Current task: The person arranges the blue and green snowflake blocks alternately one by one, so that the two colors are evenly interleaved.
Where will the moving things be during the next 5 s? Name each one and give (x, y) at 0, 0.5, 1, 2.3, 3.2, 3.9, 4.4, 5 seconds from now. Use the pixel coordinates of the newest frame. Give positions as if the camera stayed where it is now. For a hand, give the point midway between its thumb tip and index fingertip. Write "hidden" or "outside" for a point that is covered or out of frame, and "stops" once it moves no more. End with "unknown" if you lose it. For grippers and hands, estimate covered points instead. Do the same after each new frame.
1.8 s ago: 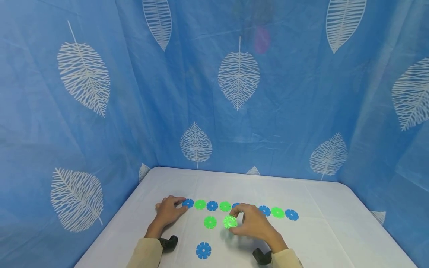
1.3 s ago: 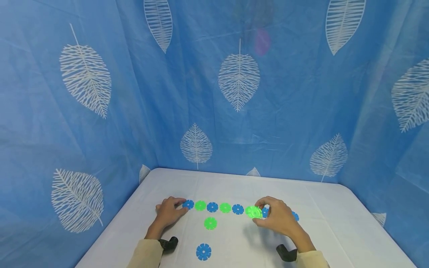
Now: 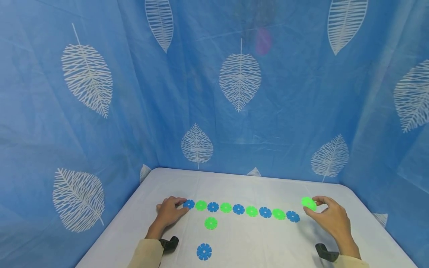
green snowflake block: (309, 203) (311, 209) (309, 214) (307, 218) stops
right hand: (311, 205) (315, 210) (312, 217) (310, 220) (312, 215) (303, 203) (288, 193) (261, 190)

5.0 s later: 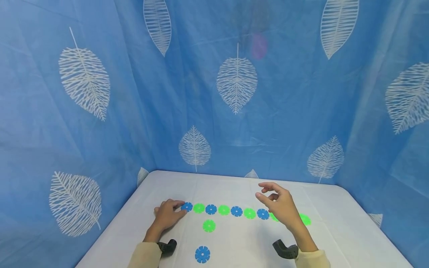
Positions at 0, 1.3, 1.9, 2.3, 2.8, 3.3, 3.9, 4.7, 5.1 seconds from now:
right hand: (259, 191) (206, 240) (203, 253) (203, 258) (203, 258) (204, 257) (204, 257) (203, 257) (204, 251)

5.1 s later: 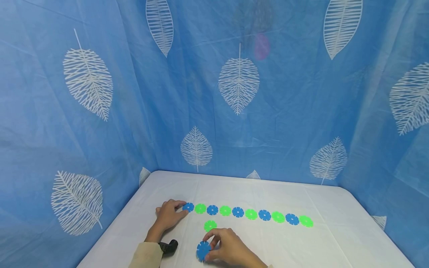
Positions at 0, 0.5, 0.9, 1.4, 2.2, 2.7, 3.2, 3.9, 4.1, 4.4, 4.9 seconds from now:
blue snowflake block: (204, 251) (219, 222) (242, 205) (271, 197) (318, 193) (324, 203) (320, 217) (321, 219) stops
right hand: (205, 251) (221, 224) (245, 206) (275, 199) (323, 194) (330, 205) (328, 219) (328, 223) stops

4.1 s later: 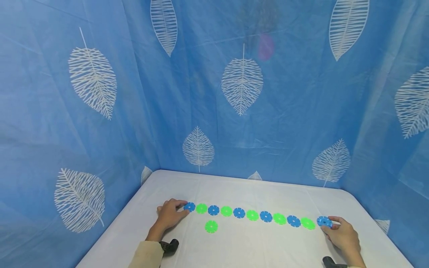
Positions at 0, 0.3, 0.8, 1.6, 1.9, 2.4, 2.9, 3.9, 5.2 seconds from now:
right hand: (331, 226) (330, 227) (330, 228) (325, 218) (322, 207) (302, 188) (271, 182) (225, 208) (215, 227)

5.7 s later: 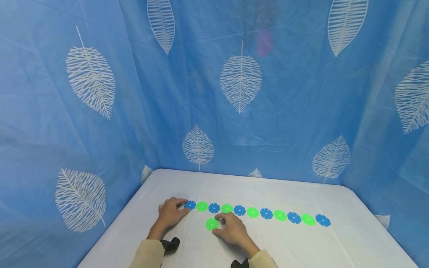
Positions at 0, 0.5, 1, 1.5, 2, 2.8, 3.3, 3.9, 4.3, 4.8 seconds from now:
green snowflake block: (212, 224) (212, 225) (211, 225) (211, 224) (209, 225) (212, 224) (222, 209) (256, 194) (291, 191) (325, 194)
right hand: (214, 226) (214, 227) (215, 228) (215, 228) (214, 227) (217, 220) (227, 206) (263, 191) (299, 190) (336, 193)

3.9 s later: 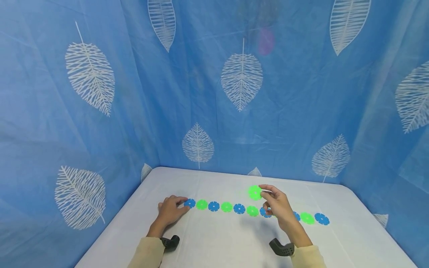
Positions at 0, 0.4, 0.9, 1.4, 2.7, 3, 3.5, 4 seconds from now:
green snowflake block: (255, 193) (290, 190) (324, 193) (339, 202) (336, 218) stops
right hand: (263, 190) (299, 189) (335, 192) (355, 204) (352, 225) stops

